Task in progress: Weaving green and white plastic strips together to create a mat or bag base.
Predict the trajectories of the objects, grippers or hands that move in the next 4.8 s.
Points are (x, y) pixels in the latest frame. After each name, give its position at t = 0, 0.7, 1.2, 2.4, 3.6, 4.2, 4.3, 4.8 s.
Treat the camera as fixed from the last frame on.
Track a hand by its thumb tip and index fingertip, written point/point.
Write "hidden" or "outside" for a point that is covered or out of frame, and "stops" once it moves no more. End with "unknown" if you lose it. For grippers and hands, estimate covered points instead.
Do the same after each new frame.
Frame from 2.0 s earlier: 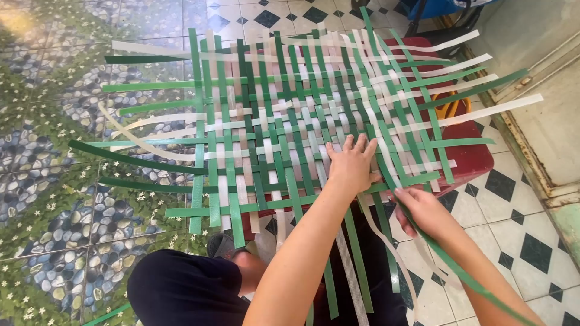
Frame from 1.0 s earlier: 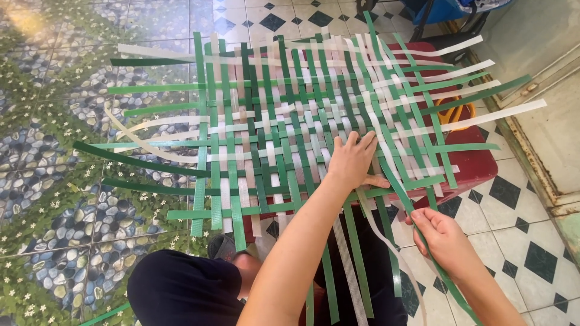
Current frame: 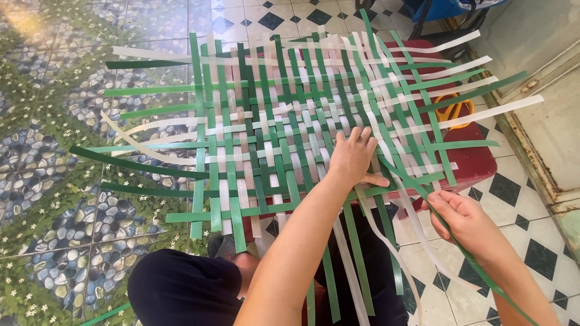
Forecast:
long green plastic strip: (419, 190) (404, 196) (403, 196) (397, 193) (407, 204) (397, 191) (397, 191) (396, 196)
left hand: (389, 186)/(367, 143) (390, 185)/(368, 141) (389, 181)/(370, 137) (386, 188)/(369, 132) (389, 188)/(380, 132) (385, 191)/(371, 134) stops
right hand: (428, 195)/(443, 231) (414, 209)/(409, 227) (412, 209)/(405, 226) (401, 197)/(399, 218) (415, 215)/(415, 240) (400, 195)/(397, 218) (402, 199)/(399, 222) (405, 210)/(403, 233)

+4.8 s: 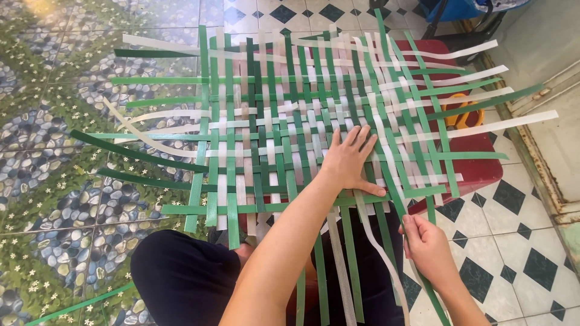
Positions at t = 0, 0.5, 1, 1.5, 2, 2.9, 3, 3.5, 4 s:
long green plastic strip: (397, 201) (386, 215) (391, 212) stops
long white plastic strip: (400, 191) (390, 204) (393, 201) stops
left hand: (386, 197)/(376, 135) (372, 150)/(369, 123) (377, 149)/(370, 124) (378, 151)/(368, 123) (379, 154)/(366, 123) (385, 160)/(369, 127) (385, 160)/(368, 126) (354, 134)/(362, 123) (356, 131)/(366, 121)
right hand: (405, 216)/(402, 239) (398, 247)/(395, 269) (401, 238)/(394, 257) (403, 238)/(396, 256) (397, 235)/(391, 254) (403, 236)/(398, 262) (401, 235)/(397, 257) (400, 242)/(395, 263) (401, 242)/(395, 259)

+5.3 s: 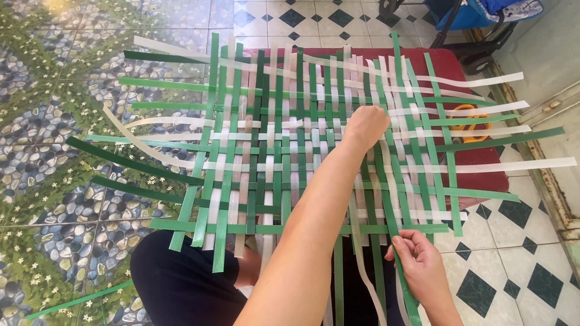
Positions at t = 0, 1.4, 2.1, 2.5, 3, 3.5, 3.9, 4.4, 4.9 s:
left hand: (360, 125)/(369, 134) (384, 138)/(368, 115) (387, 132)/(364, 109) (386, 133)/(367, 106) (383, 131)/(366, 103) (387, 131)/(371, 105) (387, 133)/(370, 104) (389, 135)/(371, 105) (385, 132)/(369, 105)
right hand: (396, 238)/(393, 240) (398, 241)/(392, 263) (399, 230)/(393, 250) (398, 228)/(393, 249) (396, 223)/(395, 247) (396, 237)/(392, 259) (399, 242)/(391, 264) (389, 260)/(391, 273) (391, 278)/(407, 290)

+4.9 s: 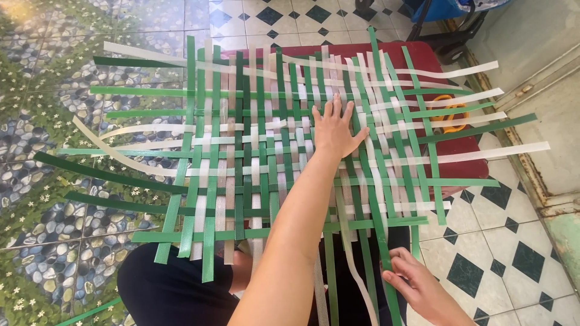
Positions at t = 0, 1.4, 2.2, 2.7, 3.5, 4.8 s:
left hand: (369, 128)/(351, 102) (371, 127)/(353, 102) (374, 159)/(354, 123) (320, 223)/(317, 190) stops
right hand: (384, 272)/(400, 283) (391, 253)/(385, 265) (439, 257)/(405, 266) (381, 276)/(372, 267) (377, 242)/(366, 242) (377, 237)/(368, 235)

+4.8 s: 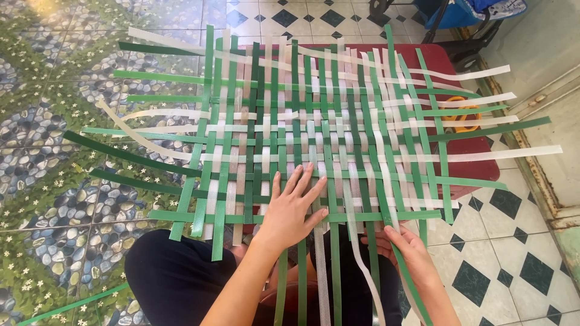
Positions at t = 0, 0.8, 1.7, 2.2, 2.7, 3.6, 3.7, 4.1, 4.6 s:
shorter green plastic strip: (259, 219) (259, 219) (295, 221) stops
left hand: (328, 210)/(326, 178) (371, 236)/(367, 217) (365, 228)/(365, 221) (365, 227)/(364, 219) (367, 228)/(364, 221) (366, 229)/(368, 221) (368, 230)/(372, 219) (364, 230)/(369, 220) (362, 235)/(368, 229)
right hand: (386, 228)/(376, 226) (388, 233)/(389, 225) (403, 238)/(392, 242) (411, 241)/(384, 246) (383, 243)/(387, 254) (400, 239)/(400, 255) (399, 239)/(397, 251) (410, 256)/(400, 249) (437, 240)/(423, 244)

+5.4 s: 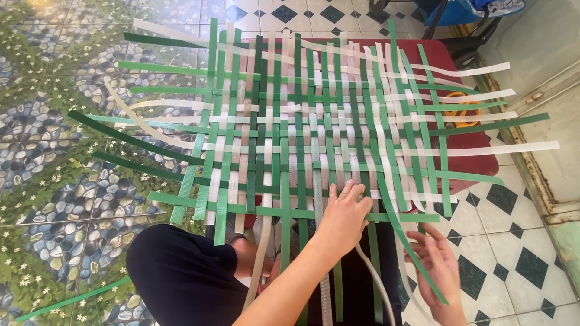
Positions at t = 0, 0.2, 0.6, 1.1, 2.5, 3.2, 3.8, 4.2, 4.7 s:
left hand: (361, 221)/(365, 210) (361, 222)/(365, 209) (370, 223)/(368, 200) (367, 220)/(369, 200) (363, 228)/(365, 216) (362, 220)/(365, 202) (358, 222)/(370, 202) (346, 226)/(373, 204) (361, 219)/(370, 205)
right hand: (428, 240)/(423, 226) (391, 239)/(386, 225) (377, 220)/(377, 207) (381, 221)/(376, 224) (379, 223)/(375, 219) (388, 226)/(369, 226) (399, 216)/(390, 220) (400, 235)/(392, 236) (385, 232)/(379, 236)

